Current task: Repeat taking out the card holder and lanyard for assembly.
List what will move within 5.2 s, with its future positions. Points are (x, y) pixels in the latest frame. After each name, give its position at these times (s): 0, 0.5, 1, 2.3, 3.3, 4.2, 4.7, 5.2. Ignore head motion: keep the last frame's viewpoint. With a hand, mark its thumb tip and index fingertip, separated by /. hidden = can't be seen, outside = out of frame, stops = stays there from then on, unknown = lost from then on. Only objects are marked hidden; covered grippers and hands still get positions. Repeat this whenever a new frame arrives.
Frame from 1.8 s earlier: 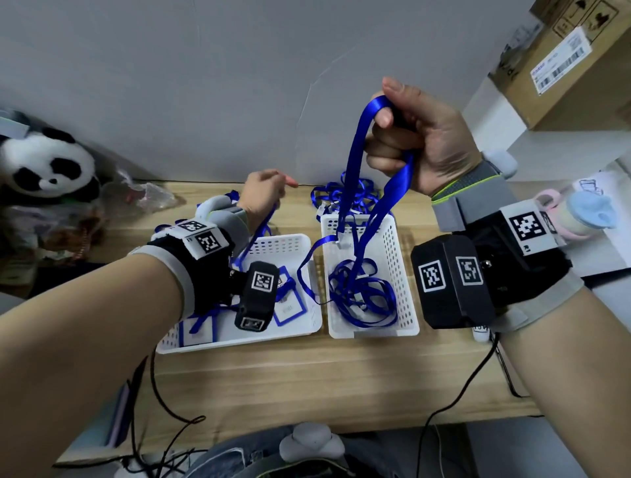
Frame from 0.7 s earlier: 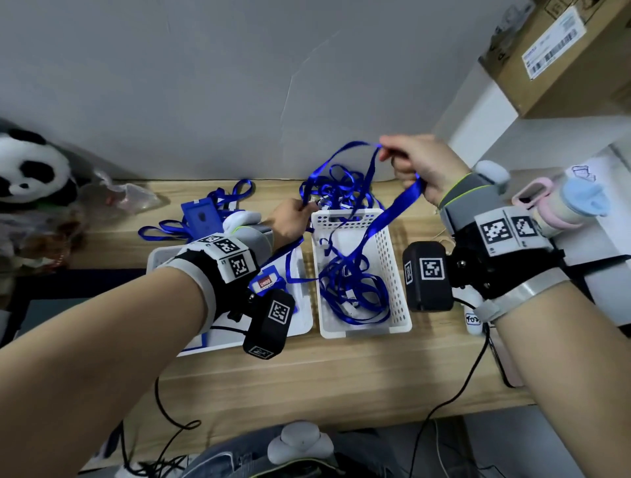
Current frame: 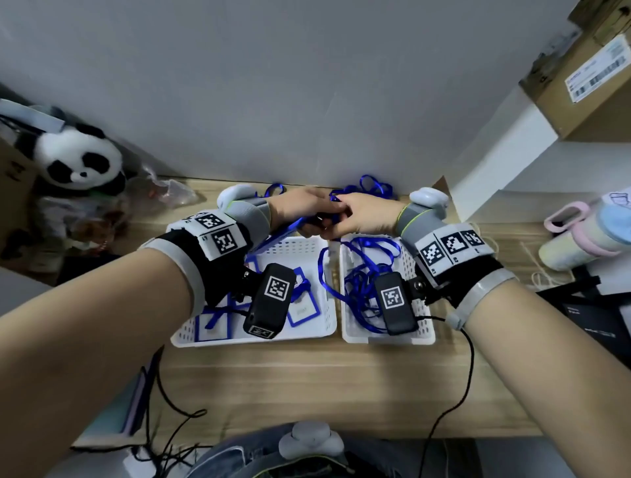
blue card holder: (280, 236) (260, 254) (275, 233) (267, 247) (277, 228) (227, 149) (233, 189) (244, 221)
blue lanyard: (333, 222) (312, 199) (330, 186) (332, 239) (340, 238) (307, 125) (269, 192) (276, 221)
left hand: (343, 203)/(341, 221) (288, 196)/(291, 204) (290, 199)/(284, 209) (287, 212)/(288, 216) (275, 215)/(272, 208) (214, 160)/(211, 157) (224, 202)/(219, 194) (222, 218)/(228, 212)
right hand: (322, 237)/(322, 227) (286, 212)/(293, 236) (297, 201)/(306, 214) (286, 230)/(298, 234) (311, 193)/(316, 209) (296, 124)/(286, 142) (270, 197)/(267, 201) (268, 250)/(266, 258)

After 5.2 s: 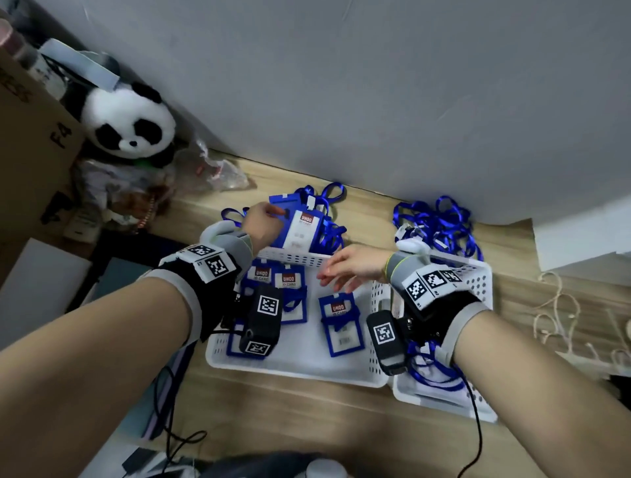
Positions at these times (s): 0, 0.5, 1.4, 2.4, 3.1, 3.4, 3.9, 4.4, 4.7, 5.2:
blue card holder: (342, 323) (342, 323) (337, 272) (355, 273) (334, 272) (358, 264) (338, 276) (333, 294) (335, 288) (340, 285)
blue lanyard: (341, 318) (341, 318) (350, 268) (367, 307) (381, 345) (359, 337) (369, 343) (363, 338) (366, 341) (368, 341)
left hand: (278, 221)/(285, 214) (308, 259)/(312, 263) (341, 245)/(333, 231) (344, 265)/(347, 255) (330, 254)/(334, 242) (350, 247)/(355, 236) (340, 268)/(341, 249) (337, 293)/(342, 278) (350, 285)/(348, 260) (357, 280)/(358, 257)
right hand: (325, 272)/(319, 278) (343, 301)/(342, 297) (373, 270)/(377, 274) (414, 276)/(410, 276) (390, 317)/(382, 317) (403, 289)/(385, 257) (388, 266)/(399, 298) (382, 268)/(386, 302) (383, 275)/(400, 301) (393, 274)/(406, 295)

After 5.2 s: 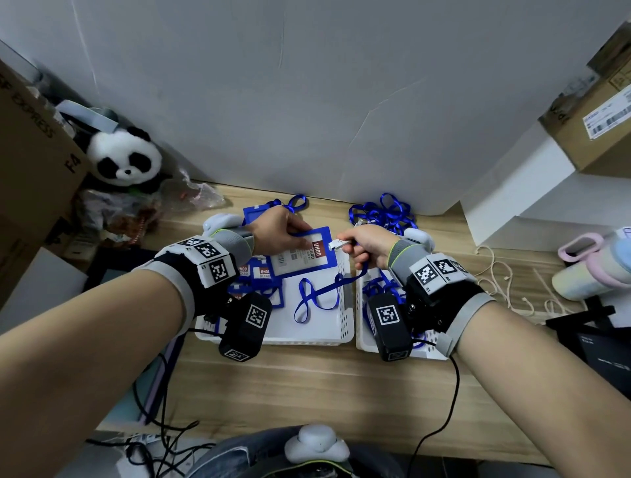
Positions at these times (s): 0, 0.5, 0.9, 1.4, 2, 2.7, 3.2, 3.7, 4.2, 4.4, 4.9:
blue card holder: (302, 253) (303, 248) (310, 254) (318, 251) (331, 197) (330, 222) (331, 249) (328, 268) (335, 269) (339, 267) (327, 268)
blue lanyard: (325, 287) (330, 287) (329, 290) (375, 229) (351, 264) (381, 189) (388, 206) hidden hidden hidden hidden
blue lanyard: hidden hidden hidden hidden hidden (380, 252) (380, 252) (381, 257) (385, 250) (382, 241) (368, 232)
left hand: (311, 242)/(312, 229) (311, 236)/(312, 228) (314, 247)/(318, 241) (321, 243)/(326, 240) (330, 187)/(331, 183) (332, 211)/(330, 211) (332, 240)/(331, 238) (332, 260)/(328, 257) (338, 260)/(338, 255) (343, 257)/(343, 253) (334, 256)/(333, 252)
right hand: (339, 236)/(347, 244) (336, 231)/(340, 247) (341, 242)/(343, 252) (385, 168)/(386, 182) (352, 207)/(354, 218) (392, 181)/(386, 192) (377, 249)/(376, 255) (360, 267)/(374, 275) (372, 248)/(376, 249) (360, 246)/(364, 244) (347, 242)/(352, 239)

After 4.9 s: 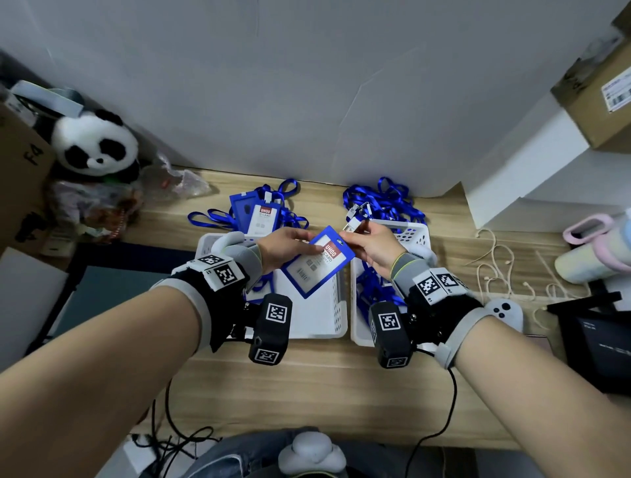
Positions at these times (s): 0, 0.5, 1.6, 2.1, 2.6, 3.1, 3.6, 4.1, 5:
blue card holder: (317, 262) (312, 258) (305, 257) (308, 261) (306, 263) (304, 272) (298, 266) (297, 267) (307, 229)
blue lanyard: (360, 223) (352, 220) (342, 218) (347, 240) (347, 224) (336, 222) (332, 216) (337, 216) (344, 190)
left hand: (324, 249)/(323, 245) (317, 243)/(315, 238) (309, 243)/(305, 236) (309, 247)/(307, 241) (307, 249)/(307, 244) (325, 241)/(323, 240) (322, 237)/(320, 240) (320, 239)/(320, 241) (297, 233)/(292, 230)
right hand: (338, 233)/(344, 230) (334, 230)/(335, 234) (318, 229)/(322, 234) (325, 224)/(330, 232) (326, 228)/(332, 232) (317, 227)/(332, 235) (317, 225)/(314, 224) (319, 230)/(316, 224) (325, 152)/(322, 173)

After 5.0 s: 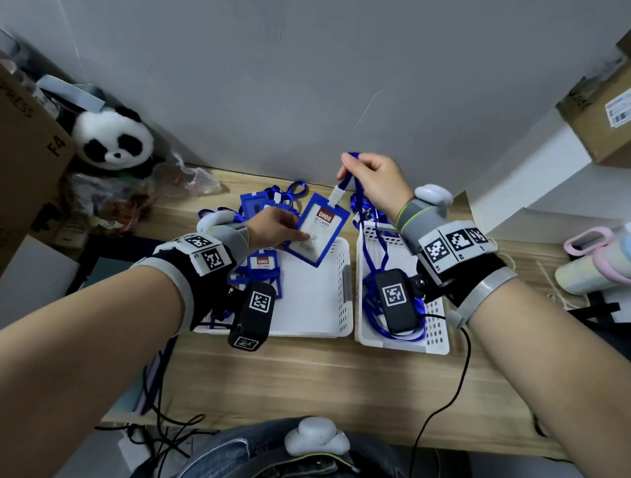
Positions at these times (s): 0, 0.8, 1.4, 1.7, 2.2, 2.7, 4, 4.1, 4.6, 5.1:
blue card holder: (317, 230) (268, 196) (267, 210) stops
blue card holder: (264, 272) (264, 272) (264, 272) (265, 283) (299, 251) (316, 252) (325, 233) (315, 236) (316, 239) (296, 251)
blue lanyard: (357, 192) (294, 190) (299, 193) stops
blue lanyard: (264, 275) (264, 275) (264, 275) (264, 283) (299, 251) (321, 253) (331, 233) (333, 239) (368, 270) (366, 272)
left hand: (309, 233)/(303, 229) (259, 194)/(257, 198) (257, 206)/(262, 209) (255, 256)/(257, 264) (293, 237)/(286, 241) (317, 232)/(312, 230) (319, 226)/(332, 219) (310, 229)/(322, 222) (308, 228)/(315, 222) (319, 240)/(307, 239)
right hand: (341, 155)/(337, 174) (297, 190)/(300, 190) (275, 261)/(280, 268) (267, 271)/(274, 273) (309, 234)/(312, 236) (338, 249)/(340, 251) (341, 196)/(307, 213) (334, 209)/(324, 220) (346, 218)/(336, 234) (334, 221)/(345, 243)

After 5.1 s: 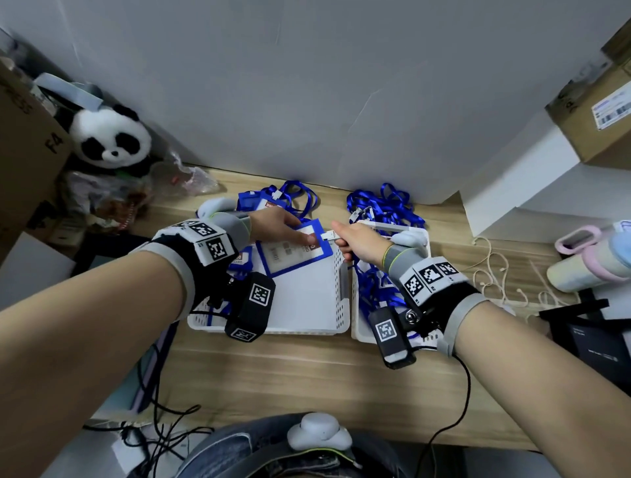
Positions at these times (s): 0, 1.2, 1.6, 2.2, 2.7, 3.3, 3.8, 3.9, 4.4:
blue card holder: (294, 248) (302, 242) (298, 246) (305, 257) (296, 252) (325, 217) (326, 214) (327, 215) (331, 232)
blue lanyard: (363, 268) (361, 272) (362, 270) (351, 231) (363, 232) (348, 234) (422, 162) (416, 167) (395, 198)
left hand: (316, 237)/(304, 236) (324, 237)/(321, 231) (322, 236)/(316, 225) (326, 249)/(331, 228) (319, 244)/(314, 237) (338, 202)/(340, 198) (339, 198)/(332, 193) (340, 200)/(332, 198) (339, 213)/(333, 217)
right hand: (331, 219)/(342, 239) (343, 233)/(352, 234) (330, 224)/(332, 238) (343, 188)/(340, 201) (381, 188)/(385, 207) (360, 223)/(353, 221) (436, 148)/(433, 147) (427, 153)/(422, 152) (401, 202)/(403, 191)

